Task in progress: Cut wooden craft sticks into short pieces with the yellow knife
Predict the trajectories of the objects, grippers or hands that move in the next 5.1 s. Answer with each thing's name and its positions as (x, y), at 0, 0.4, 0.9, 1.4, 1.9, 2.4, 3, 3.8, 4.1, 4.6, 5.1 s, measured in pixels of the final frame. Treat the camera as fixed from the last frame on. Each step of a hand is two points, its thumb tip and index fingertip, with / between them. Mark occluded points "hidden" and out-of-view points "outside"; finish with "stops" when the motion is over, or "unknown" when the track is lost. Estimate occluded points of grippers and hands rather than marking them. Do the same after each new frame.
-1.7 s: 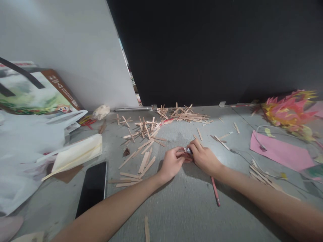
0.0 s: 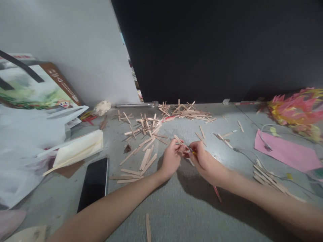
left hand: (187, 145)/(184, 145) (188, 148)/(186, 141) (188, 149)/(186, 141) (188, 150)/(188, 143) stops
right hand: (190, 153)/(189, 151) (190, 153)/(186, 155) (191, 154)/(186, 157) (192, 155)/(187, 156) (194, 157)/(188, 156) (195, 158)/(189, 158) (193, 157)/(191, 162) (195, 159)/(189, 157) (194, 158)/(189, 160) (195, 159)/(189, 159) (196, 161)/(189, 159)

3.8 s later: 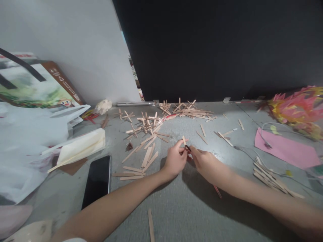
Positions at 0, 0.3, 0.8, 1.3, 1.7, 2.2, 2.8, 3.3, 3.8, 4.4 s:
yellow and black utility knife: (188, 149) (188, 149) (188, 148) (188, 149) (188, 149) (190, 149) (191, 154) (189, 149) stops
left hand: (189, 150)/(190, 141) (188, 150)/(190, 142) (189, 149)/(189, 141) (189, 150)/(189, 141) (190, 149)/(189, 141) (189, 150)/(191, 141) (187, 144)/(186, 141) (191, 145)/(187, 140) stops
right hand: (196, 157)/(190, 155) (195, 156)/(190, 157) (196, 157)/(190, 157) (197, 158)/(190, 156) (196, 157)/(189, 156) (196, 156)/(193, 162) (202, 168)/(188, 155) (196, 158)/(187, 148) stops

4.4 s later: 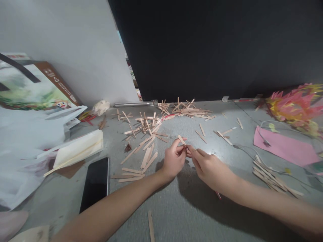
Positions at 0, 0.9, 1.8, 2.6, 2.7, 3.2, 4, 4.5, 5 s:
yellow and black utility knife: (189, 149) (189, 150) (189, 150) (190, 152) (190, 151) (189, 150) (194, 153) (202, 159) (213, 144)
wooden craft stick: (183, 143) (186, 145) (186, 145) (188, 146) (188, 146) (186, 145) (189, 147) (187, 144) (192, 151)
left hand: (189, 147)/(188, 141) (190, 150)/(190, 142) (188, 151)/(191, 143) (188, 154)/(192, 144) (188, 154)/(192, 144) (190, 152)/(190, 141) (193, 151)/(190, 138) (191, 147)/(186, 132) (190, 148)/(191, 154)
right hand: (196, 159)/(187, 148) (196, 160)/(187, 153) (197, 161)/(189, 160) (196, 158)/(192, 164) (196, 158)/(192, 163) (198, 159)/(189, 158) (206, 168)/(190, 153) (211, 169)/(196, 159) (215, 147)/(212, 149)

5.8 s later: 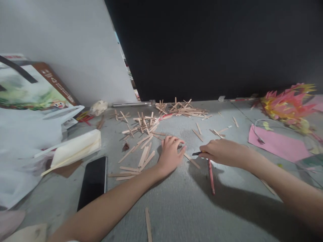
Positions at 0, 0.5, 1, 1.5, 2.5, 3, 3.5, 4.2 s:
yellow and black utility knife: (199, 153) (197, 159) (196, 161) (196, 162) (192, 159) (193, 160) (218, 165) (197, 161)
wooden craft stick: (192, 161) (193, 169) (192, 170) (191, 170) (191, 169) stops
left hand: (187, 148)/(186, 147) (194, 159)/(185, 137) (194, 161)/(185, 137) (194, 157)/(185, 139) (192, 154)/(184, 139) (191, 153)/(184, 139) (193, 154)/(185, 142) (191, 151)/(184, 142)
right hand: (201, 155)/(209, 158) (197, 161)/(207, 160) (197, 162)/(205, 162) (197, 163)/(205, 164) (199, 165)/(199, 166) (198, 166)/(201, 168) (189, 165)/(197, 167) (193, 171)/(203, 168)

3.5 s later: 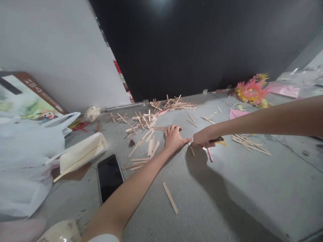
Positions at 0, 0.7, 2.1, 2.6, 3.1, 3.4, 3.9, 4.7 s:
yellow and black utility knife: (212, 141) (196, 141) (190, 139) (189, 139) (187, 132) (188, 130) (187, 128) (185, 130)
wooden craft stick: (192, 149) (191, 148) (182, 141) (181, 141) (180, 131) (173, 124) (174, 125) (176, 128)
left hand: (191, 138)/(182, 130) (190, 136)/(182, 130) (167, 131)/(168, 126) (166, 131)/(167, 126) (181, 126)/(181, 127) (177, 123)/(178, 126) (179, 127)/(175, 125) (179, 129)/(175, 125)
right hand: (190, 147)/(197, 147) (194, 149)/(201, 145) (188, 142)/(193, 144) (188, 142)/(193, 144) (179, 130)/(184, 133) (184, 128)/(184, 127) (188, 130)/(181, 124) (187, 132)/(180, 127)

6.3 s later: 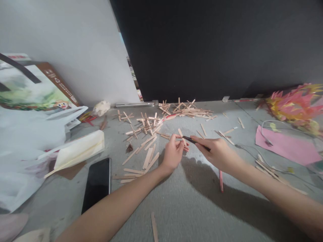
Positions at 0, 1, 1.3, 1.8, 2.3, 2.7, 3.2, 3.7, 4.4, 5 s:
yellow and black utility knife: (195, 143) (194, 143) (195, 143) (192, 142) (195, 149) (194, 154) (194, 153) (201, 144) (201, 140) (198, 142)
wooden craft stick: (183, 138) (182, 138) (182, 138) (182, 138) (180, 138) (181, 138) (180, 138) (184, 136) (192, 145) (193, 144)
left hand: (186, 139)/(182, 140) (186, 140)/(181, 142) (186, 140)/(182, 142) (185, 139)/(181, 141) (183, 140)/(180, 140) (184, 140)/(181, 141) (185, 140)/(182, 140) (186, 139)/(181, 142) (192, 149)/(194, 144) (190, 152)/(193, 148)
right hand: (199, 145)/(190, 138) (198, 147)/(189, 140) (198, 146)/(190, 140) (196, 144)/(189, 139) (193, 146)/(187, 141) (191, 149)/(187, 146) (193, 148)/(197, 155) (198, 140)/(197, 145) (194, 143)/(195, 143) (195, 144)/(197, 147)

